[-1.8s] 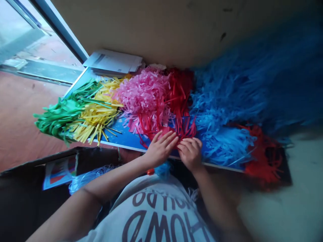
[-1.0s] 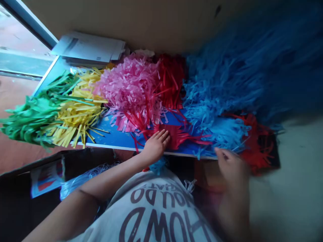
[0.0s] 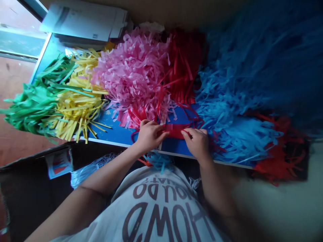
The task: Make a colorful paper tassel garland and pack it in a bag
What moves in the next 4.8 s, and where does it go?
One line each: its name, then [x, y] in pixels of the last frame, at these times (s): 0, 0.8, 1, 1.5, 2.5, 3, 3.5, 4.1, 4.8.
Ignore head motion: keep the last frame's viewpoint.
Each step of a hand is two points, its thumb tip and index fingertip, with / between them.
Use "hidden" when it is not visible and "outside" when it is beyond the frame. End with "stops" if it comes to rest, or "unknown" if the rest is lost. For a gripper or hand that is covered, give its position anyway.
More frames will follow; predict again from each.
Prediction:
left hand: [167, 131]/[163, 131] [163, 127]/[160, 124] [167, 131]/[169, 131] [168, 134]/[169, 134] [165, 124]/[162, 124] [170, 129]/[170, 128] [166, 127]/[166, 129] [167, 126]/[163, 127] [171, 130]/[171, 131]
right hand: [183, 130]/[182, 133] [179, 125]/[183, 130] [187, 124]/[190, 126] [182, 133]/[181, 135] [185, 124]/[187, 125] [180, 126]/[180, 129] [185, 127]/[185, 131] [189, 126]/[191, 130] [184, 127]/[184, 129]

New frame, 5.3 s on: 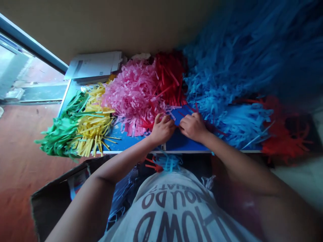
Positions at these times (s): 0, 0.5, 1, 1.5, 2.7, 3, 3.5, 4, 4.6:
red fringed paper tassel: [177, 126] [178, 129] [178, 130] [181, 129] [176, 157] [170, 160] [159, 147] [162, 162] [180, 141]
left hand: [175, 126]/[174, 128] [168, 130]/[169, 131] [169, 130]/[167, 131] [173, 131]/[173, 131] [176, 142]/[177, 141] [177, 143]/[178, 142] [158, 122]/[158, 128] [173, 134]/[174, 137] [180, 141]/[181, 142]
right hand: [178, 126]/[180, 126] [189, 127]/[188, 130] [190, 127]/[191, 129] [186, 127]/[186, 128] [178, 141]/[182, 138] [176, 137]/[180, 137] [187, 101]/[185, 101] [183, 127]/[184, 126] [185, 140]/[187, 136]

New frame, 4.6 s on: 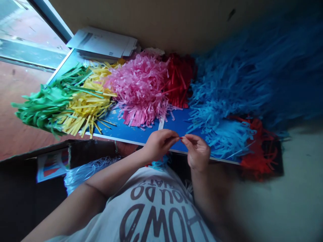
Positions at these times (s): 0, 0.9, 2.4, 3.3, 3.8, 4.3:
red fringed paper tassel: [178, 139] [177, 139] [177, 142] [169, 156] [162, 156] [164, 157]
thin white string: [236, 154] [236, 154] hidden [219, 149] [178, 138] [178, 139]
left hand: [179, 139]/[179, 140] [176, 139]/[179, 137] [184, 141]/[183, 142] [187, 139]/[179, 140] [174, 134]/[169, 134] [178, 137]/[173, 137]
right hand: [183, 139]/[184, 136] [183, 139]/[183, 138] [185, 142]/[184, 145] [231, 142]/[228, 144] [181, 140]/[180, 142] [180, 140]/[179, 141]

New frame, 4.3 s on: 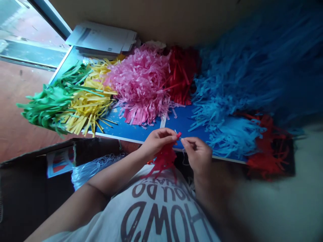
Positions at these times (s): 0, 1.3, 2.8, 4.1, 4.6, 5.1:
left hand: [179, 137]/[175, 137] [145, 78]/[151, 76] [129, 74]/[134, 73] [140, 77]/[138, 79] [138, 79]/[139, 84] [139, 77]/[138, 79]
right hand: [182, 140]/[181, 141] [169, 103]/[167, 100] [148, 80]/[148, 76] [152, 76]/[152, 75] [152, 77]/[152, 76] [151, 79]/[150, 79]

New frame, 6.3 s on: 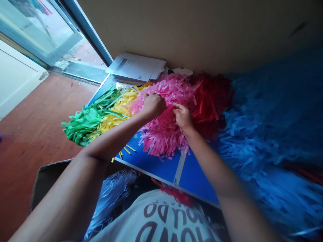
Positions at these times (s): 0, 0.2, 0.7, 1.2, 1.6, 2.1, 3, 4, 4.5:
pink fringed tissue sheet: [166, 112] [166, 111] [165, 110] [163, 108] [160, 106] [161, 104] [158, 103] [143, 5] [198, 170]
left hand: [166, 106]/[162, 106] [167, 108]/[163, 106] [165, 105]/[163, 102] [162, 100]/[160, 99] [160, 96]/[161, 90] [160, 103]/[157, 96] [151, 93]/[153, 92] outside [176, 173]/[190, 175]
right hand: [174, 110]/[171, 104] [172, 111]/[169, 102] [171, 113]/[167, 105] [172, 113]/[170, 111] [162, 117]/[162, 110] [160, 121]/[158, 105] [157, 117]/[160, 107] [176, 125]/[174, 118] unknown

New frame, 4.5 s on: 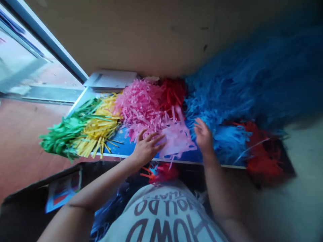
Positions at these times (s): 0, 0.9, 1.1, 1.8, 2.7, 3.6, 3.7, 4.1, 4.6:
pink fringed tissue sheet: [172, 139] [181, 147] [179, 143] [180, 144] [179, 142] [179, 142] [184, 142] [182, 141] [180, 141]
left hand: [157, 146]/[167, 145] [169, 148]/[177, 147] [167, 147]/[175, 144] [168, 150]/[173, 149] [173, 142]/[171, 143] [171, 138]/[169, 140] [174, 139]/[175, 140] [174, 147]/[175, 146] [172, 142]/[173, 144]

